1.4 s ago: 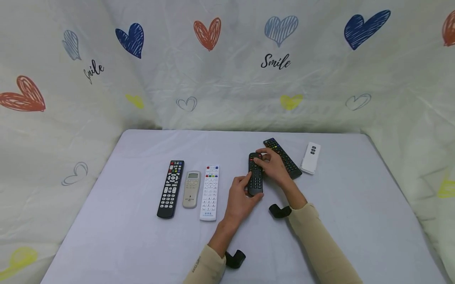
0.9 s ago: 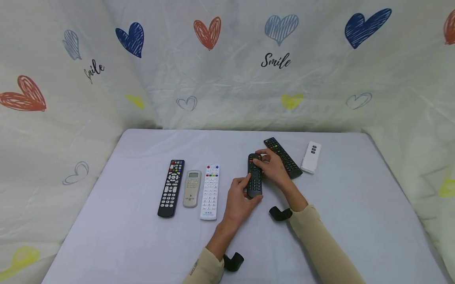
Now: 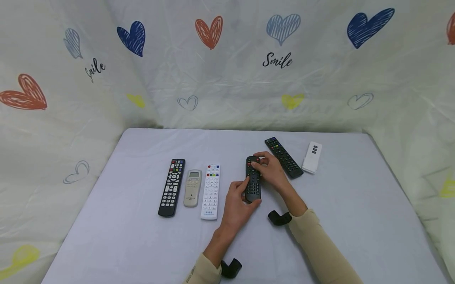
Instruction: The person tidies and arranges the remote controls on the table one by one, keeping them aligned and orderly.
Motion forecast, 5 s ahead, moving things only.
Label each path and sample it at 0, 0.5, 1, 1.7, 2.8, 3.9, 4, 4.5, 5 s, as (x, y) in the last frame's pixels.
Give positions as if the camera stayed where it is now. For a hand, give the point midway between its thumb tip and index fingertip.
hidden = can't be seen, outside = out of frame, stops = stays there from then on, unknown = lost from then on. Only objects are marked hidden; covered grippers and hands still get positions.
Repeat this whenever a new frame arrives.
short rounded black remote control: (253, 179) (251, 183) (249, 186) (246, 189) (240, 191) stops
left hand: (261, 189) (259, 193) (258, 195) (254, 199) (247, 201) (245, 202) stops
right hand: (259, 160) (258, 163) (256, 165) (252, 168) (244, 169) stops

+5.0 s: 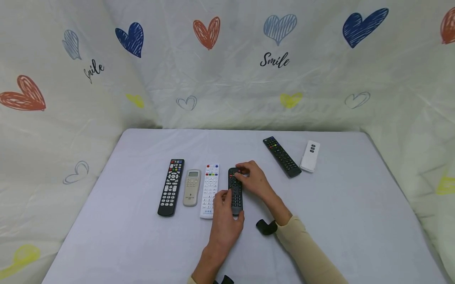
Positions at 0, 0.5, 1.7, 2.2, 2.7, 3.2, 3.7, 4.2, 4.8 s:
left hand: (243, 202) (247, 197) (264, 190) (269, 186) (271, 182) (274, 179) (275, 176) (274, 171) (274, 165)
right hand: (242, 171) (247, 171) (274, 171) (285, 174) (292, 175) (297, 176) (300, 176) stops

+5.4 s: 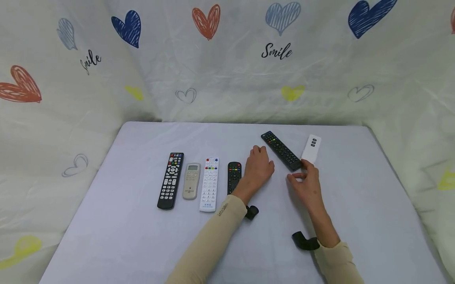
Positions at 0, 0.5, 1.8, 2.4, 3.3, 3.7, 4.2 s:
left hand: (273, 154) (270, 147) (274, 141) (274, 139) (274, 141) stops

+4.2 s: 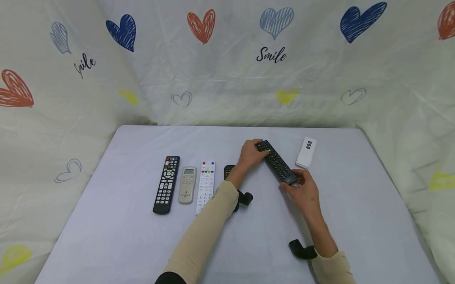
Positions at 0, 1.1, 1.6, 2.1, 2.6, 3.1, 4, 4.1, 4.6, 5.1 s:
long rectangular black remote control: (276, 162) (275, 167) (274, 170) (273, 173) (272, 175) (270, 176) (268, 177) (268, 178) (265, 179) (263, 180)
left hand: (272, 146) (272, 149) (273, 151) (273, 154) (272, 155) (271, 156) (269, 158) stops
right hand: (295, 178) (290, 183) (289, 187) (286, 190) (286, 191) (283, 193) (280, 195) (280, 195) (276, 196) (273, 196)

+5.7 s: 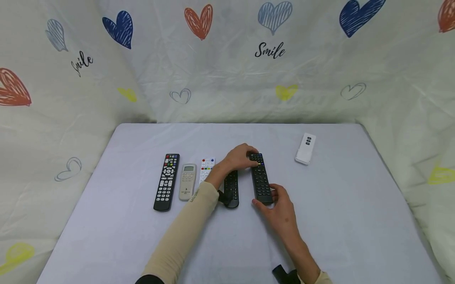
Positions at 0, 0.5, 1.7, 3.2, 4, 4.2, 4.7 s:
left hand: (264, 158) (264, 158) (261, 160) (261, 158) (270, 151) (273, 152) (279, 155)
right hand: (270, 194) (267, 194) (262, 197) (271, 189) (298, 173) (305, 169) (313, 163)

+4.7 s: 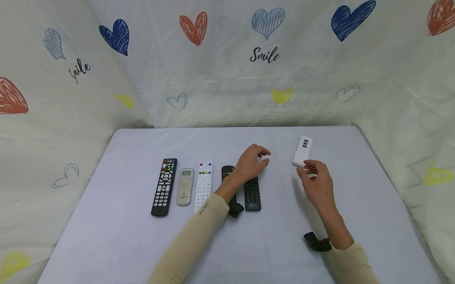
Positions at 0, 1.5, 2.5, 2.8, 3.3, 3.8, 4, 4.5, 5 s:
left hand: (276, 157) (288, 165) (296, 169) (296, 167) (297, 166) (298, 165) stops
right hand: (309, 165) (318, 156) (318, 149) (317, 148) (317, 145) (317, 142) (318, 140) (316, 138) (313, 139)

